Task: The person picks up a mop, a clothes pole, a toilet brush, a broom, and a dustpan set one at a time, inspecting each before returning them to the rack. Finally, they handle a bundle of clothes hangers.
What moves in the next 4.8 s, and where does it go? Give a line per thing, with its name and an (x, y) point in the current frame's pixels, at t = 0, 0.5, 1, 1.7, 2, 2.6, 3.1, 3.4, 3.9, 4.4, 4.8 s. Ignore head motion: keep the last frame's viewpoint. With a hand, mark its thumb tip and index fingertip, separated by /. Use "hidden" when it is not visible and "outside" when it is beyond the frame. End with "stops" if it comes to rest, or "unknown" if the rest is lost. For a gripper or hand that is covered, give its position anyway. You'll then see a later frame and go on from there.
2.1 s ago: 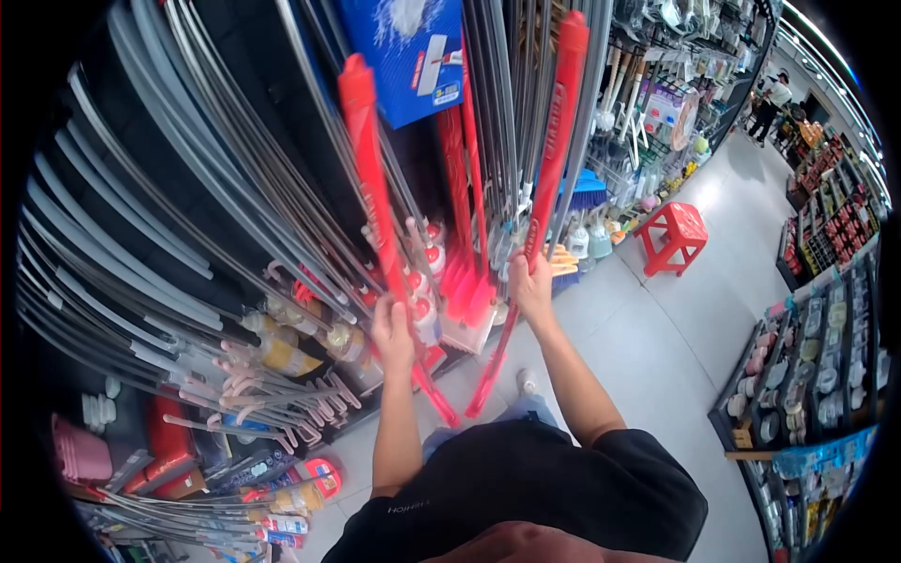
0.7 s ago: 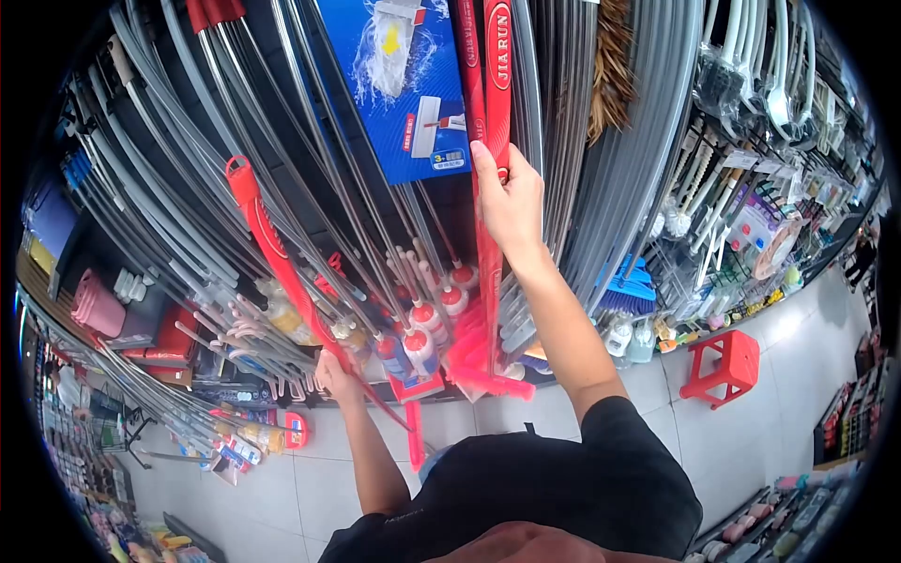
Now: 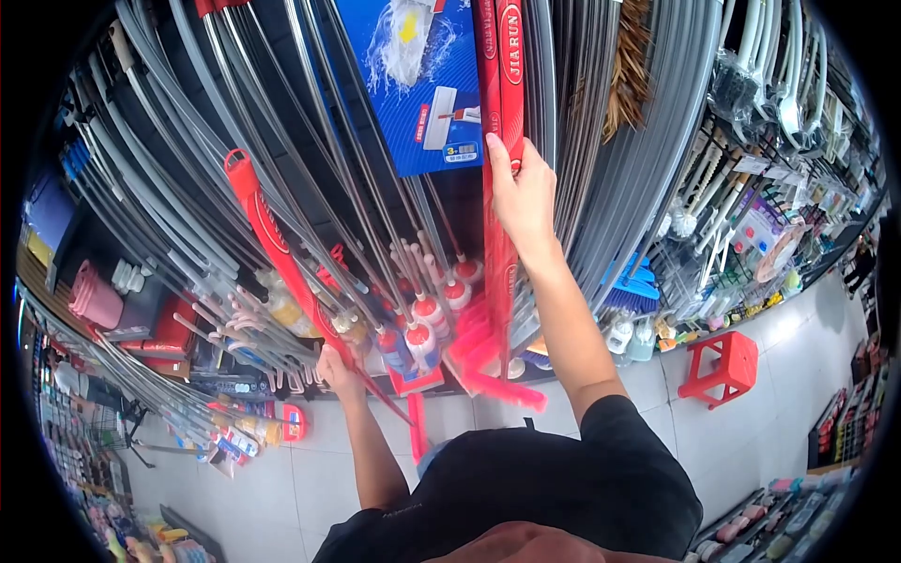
red broom with pink bristles: (503, 225) (502, 258) (500, 274) (491, 289) (506, 230) (506, 230) (506, 230) (506, 230) (506, 230) hidden hidden
red broom with pink bristles: (315, 312) (307, 326) (308, 334) (302, 354) (376, 281) (518, 235) (518, 232) (514, 229) (508, 228) (496, 272) (496, 284)
left hand: (323, 346)/(347, 340) (323, 356)/(349, 347) (323, 359)/(351, 347) (309, 363)/(356, 368) (362, 308)/(406, 333) (506, 241)/(526, 226) (496, 357)/(495, 335) (507, 359)/(506, 348) (506, 359)/(504, 354) (479, 363)/(473, 345) (431, 438)/(430, 435)
right hand: (494, 140)/(504, 156) (475, 118)/(495, 131) (482, 121)/(489, 134) (479, 175)/(499, 170) (503, 204)/(524, 186) (515, 305)/(504, 304) (522, 261)/(502, 265) (516, 262)/(501, 269) (513, 256)/(495, 263) (499, 202)/(490, 211) (490, 227)/(504, 224)

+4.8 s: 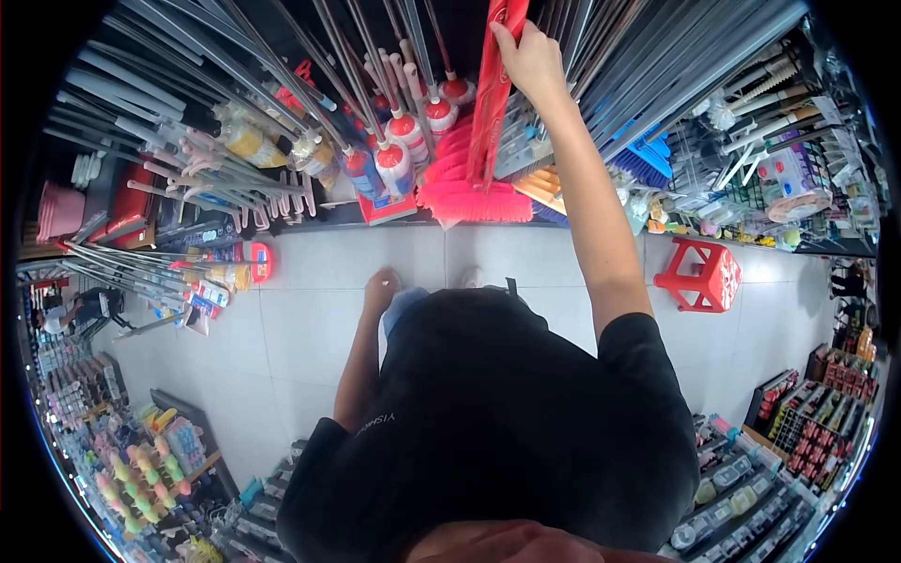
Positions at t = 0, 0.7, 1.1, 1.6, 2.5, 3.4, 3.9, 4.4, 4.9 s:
red broom with pink bristles: (491, 99) (496, 104) (497, 103) (480, 90) (521, 130) stops
left hand: (394, 278)/(393, 274) (390, 303)/(383, 300) (516, 122)/(463, 81) (498, 101)/(479, 83) (451, 167)/(425, 135) (304, 390)/(307, 388) (270, 396)/(276, 396) (256, 406)/(262, 407) (215, 389)/(219, 388)
right hand: (495, 27)/(515, 31) (534, 65)/(532, 55) (535, 80)/(552, 63) (544, 93)/(554, 83) (516, 228)/(515, 226) (298, 283)/(305, 283) (239, 275)/(249, 276) (172, 253)/(181, 267) (185, 292)/(187, 293)

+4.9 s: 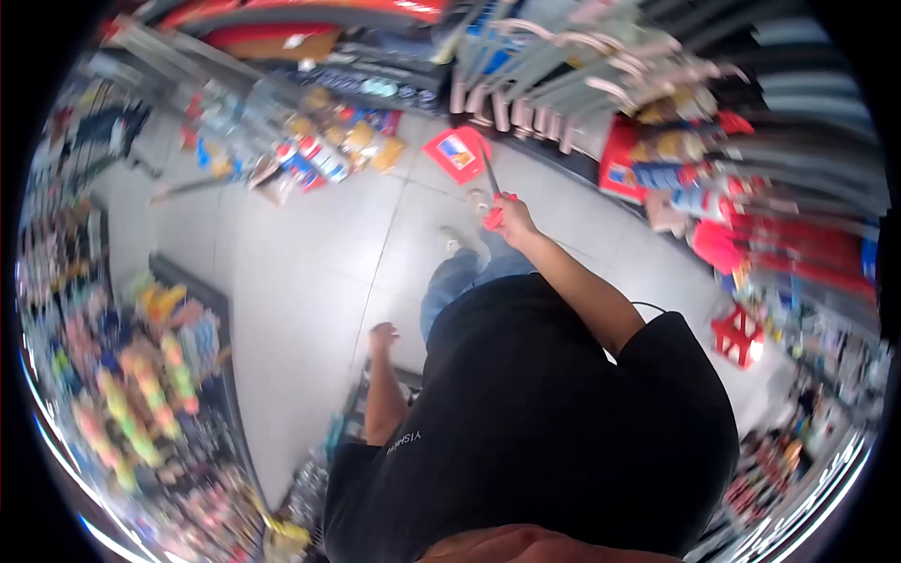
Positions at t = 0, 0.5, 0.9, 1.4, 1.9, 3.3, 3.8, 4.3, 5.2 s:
red long-handled dustpan: (459, 153) (552, 207) (623, 211) (615, 206) (625, 181) (615, 172) (624, 176) stops
left hand: (388, 325)/(392, 323) (435, 219)/(433, 219) (551, 232)/(545, 230) (742, 187)/(743, 173) (752, 175)/(744, 166) (773, 176)/(768, 149) (562, 224)/(559, 224) (539, 296)/(538, 297) (423, 326)/(423, 329)
right hand: (495, 200)/(490, 200) (669, 273)/(660, 277) (727, 265)/(724, 266) (742, 247)/(738, 245) (758, 218)/(755, 217) (721, 144)/(720, 145) (737, 169)/(732, 168) (646, 284)/(651, 287) (514, 230)/(516, 231)

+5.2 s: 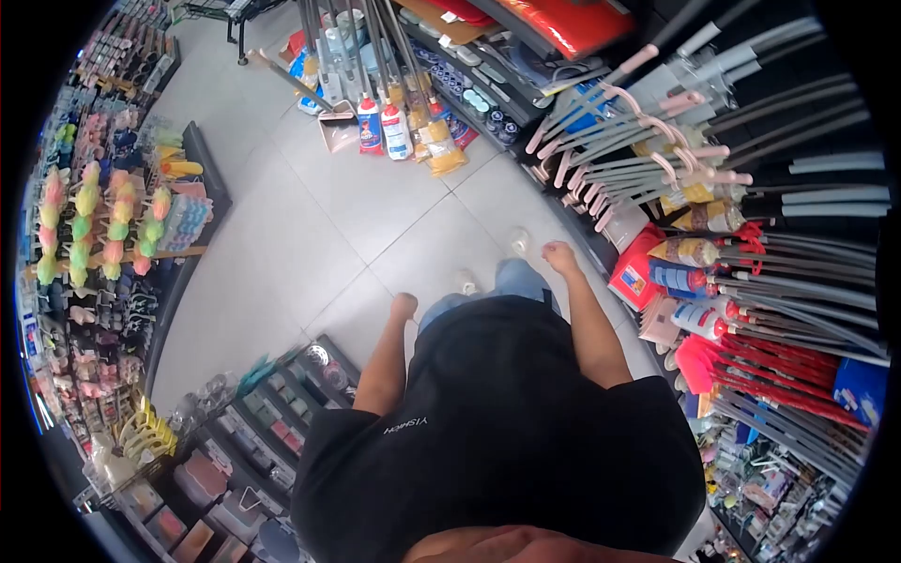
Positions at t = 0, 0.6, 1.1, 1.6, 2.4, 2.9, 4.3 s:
pale pink broom and dustpan set: (328, 120) (328, 120) (328, 120) (326, 118) (294, 158) (349, 161) (580, 259)
left hand: (412, 303)/(411, 306) (358, 272)/(363, 275) (300, 133)/(292, 136) (275, 55)/(262, 47) (247, 92)/(246, 89) (311, 74)/(310, 69) (616, 253)/(632, 225)
right hand: (543, 248)/(544, 252) (506, 193)/(509, 201) (408, 86)/(411, 90) (423, 143)/(427, 150) (416, 135)/(419, 139) (336, 129)/(354, 103) (654, 264)/(654, 250)

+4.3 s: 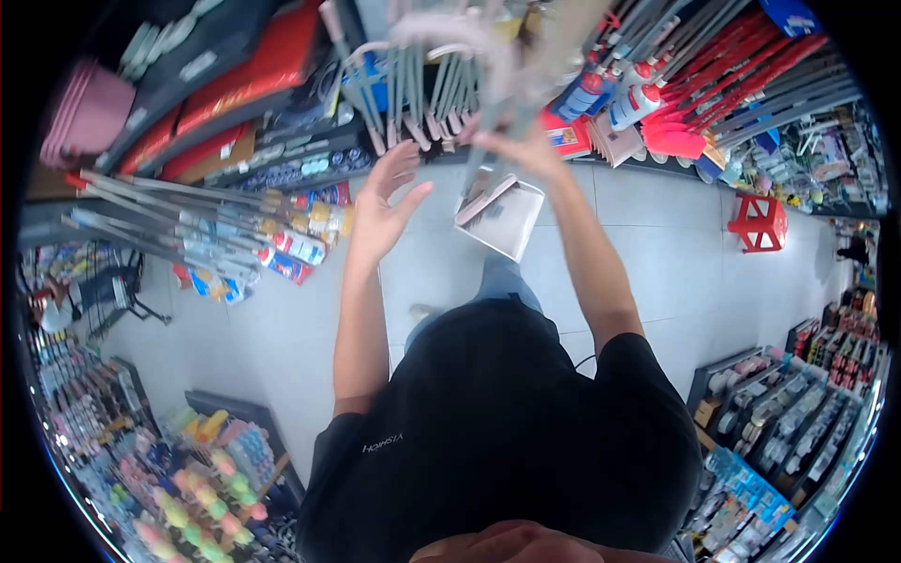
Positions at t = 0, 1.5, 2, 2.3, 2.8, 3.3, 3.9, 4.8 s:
pale pink broom and dustpan set: (496, 176) (484, 74) (495, 63) (477, 63) (473, 80) (469, 82) (456, 78) (451, 85)
left hand: (427, 181)/(413, 147) (529, 26)/(520, 25) (521, 19)/(514, 10) (509, 36)/(500, 20) (449, 53)/(446, 52) (454, 26)/(452, 20) (462, 8)/(449, 4) (467, 27)/(433, 15)
right hand: (476, 141)/(471, 129) (521, 38)/(520, 33) (514, 31)/(513, 24) (512, 30)/(509, 25) (499, 38)/(497, 32) (490, 45)/(489, 39) (477, 51)/(478, 50) (462, 61)/(450, 67)

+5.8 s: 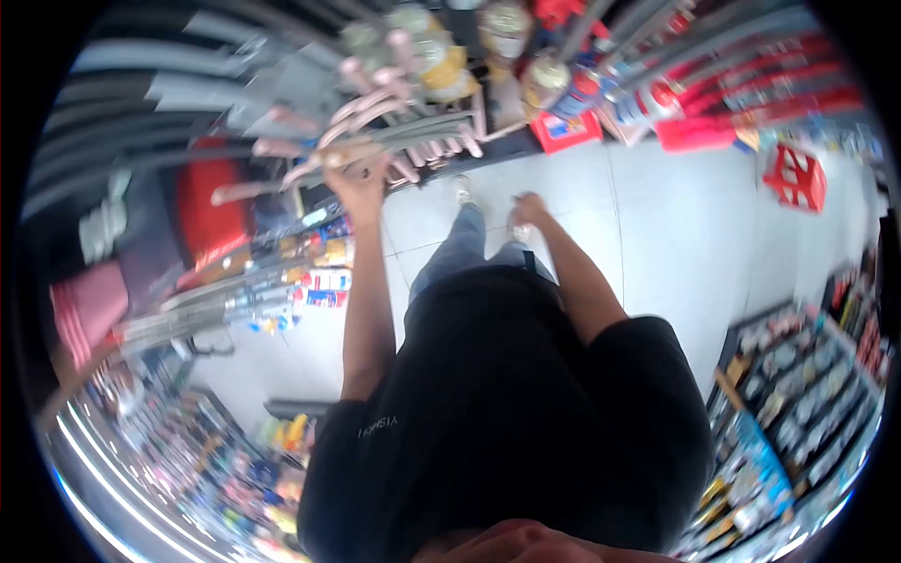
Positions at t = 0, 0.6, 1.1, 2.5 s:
pale pink broom and dustpan set: (408, 137) (427, 134) (427, 134) hidden
left hand: (390, 160)/(336, 147) (432, 340)/(421, 341) (421, 374)/(422, 375) (206, 285)/(207, 286)
right hand: (508, 201)/(512, 208) (543, 244)/(547, 248) (486, 252)/(489, 255) (372, 318)/(380, 317)

